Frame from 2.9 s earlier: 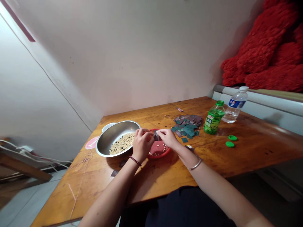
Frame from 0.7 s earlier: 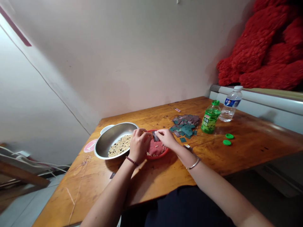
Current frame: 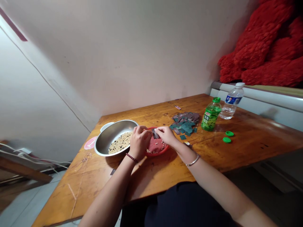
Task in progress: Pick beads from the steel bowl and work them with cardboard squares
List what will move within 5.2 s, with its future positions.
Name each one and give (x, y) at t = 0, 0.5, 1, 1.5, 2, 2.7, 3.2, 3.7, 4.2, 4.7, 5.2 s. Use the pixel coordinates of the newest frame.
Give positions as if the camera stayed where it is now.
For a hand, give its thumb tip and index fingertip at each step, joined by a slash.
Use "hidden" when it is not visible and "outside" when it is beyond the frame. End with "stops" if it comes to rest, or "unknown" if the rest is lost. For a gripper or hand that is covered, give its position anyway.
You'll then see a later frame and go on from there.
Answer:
right hand: (155, 130)/(156, 136) (155, 130)/(156, 136) (155, 130)/(155, 136) (155, 129)/(156, 136) (156, 127)/(157, 135) (155, 127)/(157, 134) (153, 130)/(153, 131) stops

